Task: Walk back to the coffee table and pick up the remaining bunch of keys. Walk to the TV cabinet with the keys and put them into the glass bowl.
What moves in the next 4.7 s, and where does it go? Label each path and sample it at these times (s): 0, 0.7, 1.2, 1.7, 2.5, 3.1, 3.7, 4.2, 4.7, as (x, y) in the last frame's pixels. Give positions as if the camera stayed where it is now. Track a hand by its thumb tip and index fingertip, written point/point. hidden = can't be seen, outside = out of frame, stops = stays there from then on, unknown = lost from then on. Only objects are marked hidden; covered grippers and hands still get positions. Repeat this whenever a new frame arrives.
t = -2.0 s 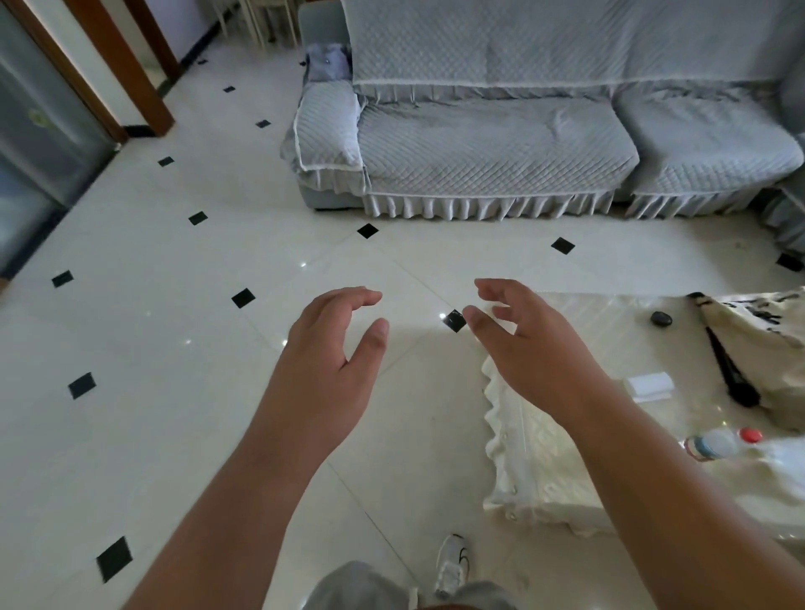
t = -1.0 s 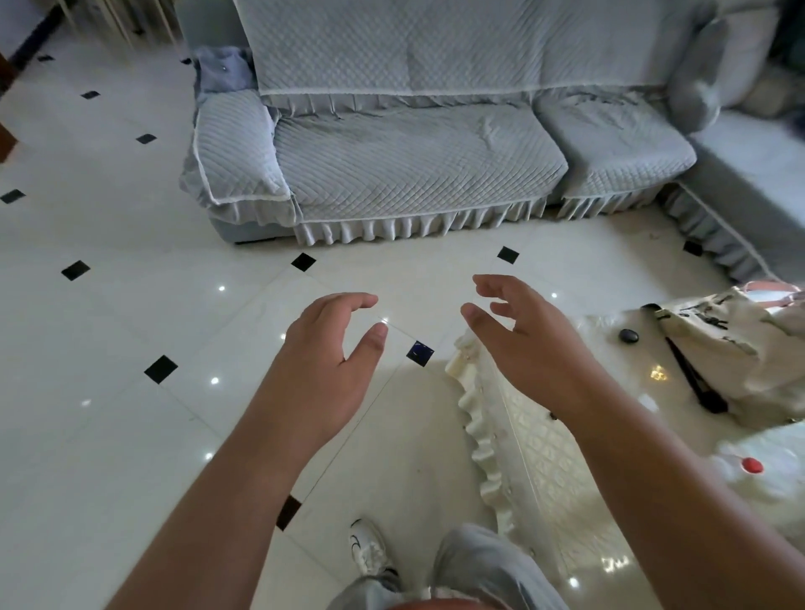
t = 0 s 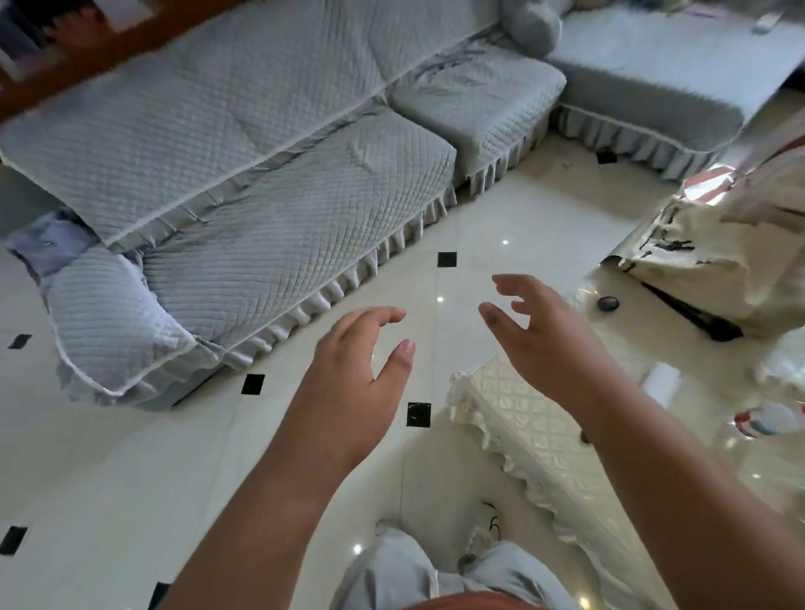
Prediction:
key with black plastic head: (585, 438) (585, 438) (585, 438) (585, 438) (586, 433) (603, 404) (790, 343) outside outside
left hand: (408, 342)/(408, 311) (603, 278)/(618, 263) (605, 324)/(620, 315) (600, 349)/(609, 341) (573, 369)/(578, 363) (597, 344)/(602, 337) (720, 290)/(737, 267) outside outside
right hand: (487, 301)/(495, 275) (683, 350)/(708, 349) (647, 398)/(669, 402) (610, 432)/(626, 434) (585, 433)/(589, 435) (599, 400)/(605, 409) (788, 347)/(798, 348) outside outside

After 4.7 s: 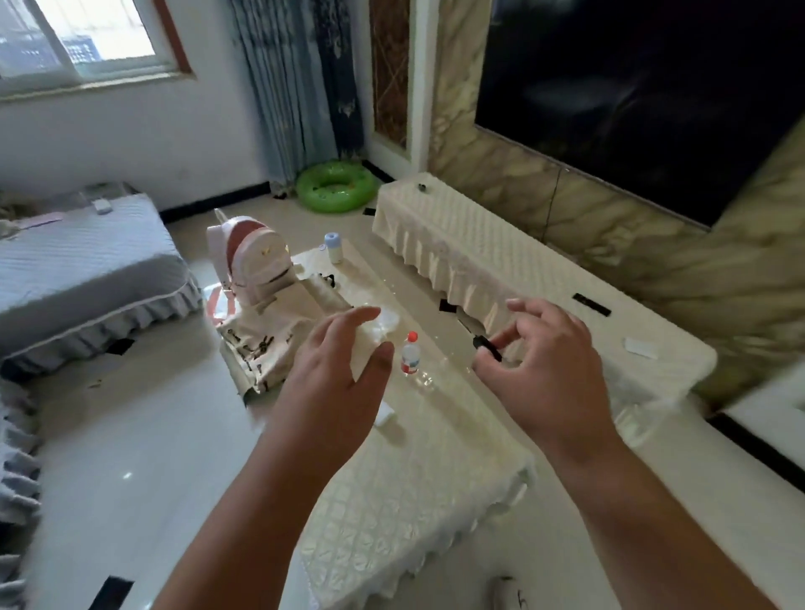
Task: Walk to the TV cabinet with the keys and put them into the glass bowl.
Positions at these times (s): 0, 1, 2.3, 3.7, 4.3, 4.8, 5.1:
key with black plastic head: (481, 341) outside outside (610, 134) (515, 110) (470, 81) (456, 74)
left hand: (387, 347)/(381, 309) outside outside (583, 138)/(569, 129) (488, 120)/(478, 115) (451, 86)/(442, 80) (441, 75)/(433, 69)
right hand: (479, 350)/(493, 347) outside outside (603, 143)/(612, 139) (512, 119)/(518, 116) (470, 87)/(473, 85) (457, 80)/(460, 78)

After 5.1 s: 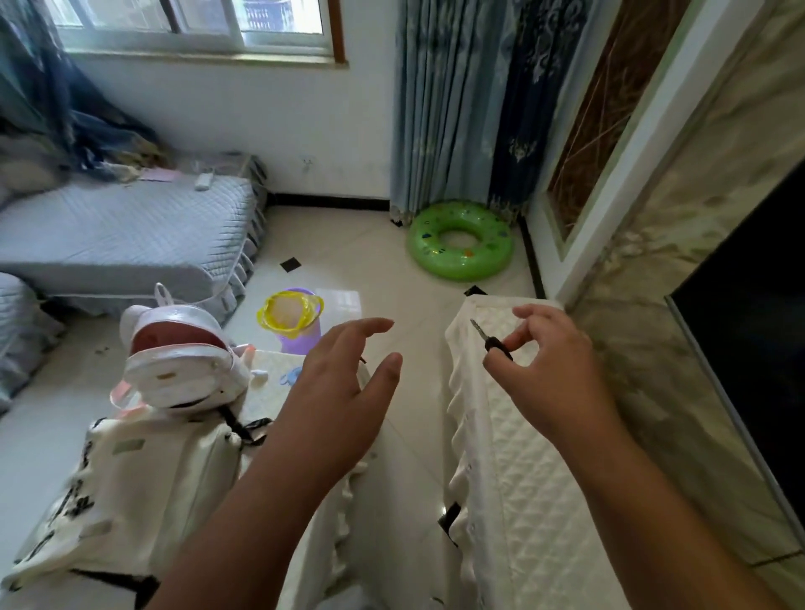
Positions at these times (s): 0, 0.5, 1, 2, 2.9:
key with black plastic head: (492, 342) (473, 233) (451, 193) (498, 216) (533, 315)
left hand: (397, 358)/(394, 320) (397, 224)/(398, 205) (395, 181)/(397, 172) (455, 169)/(454, 163) (511, 246)/(511, 242)
right hand: (489, 353)/(506, 353) (472, 237)/(481, 241) (451, 196)/(458, 197) (495, 219)/(502, 219) (532, 315)/(536, 319)

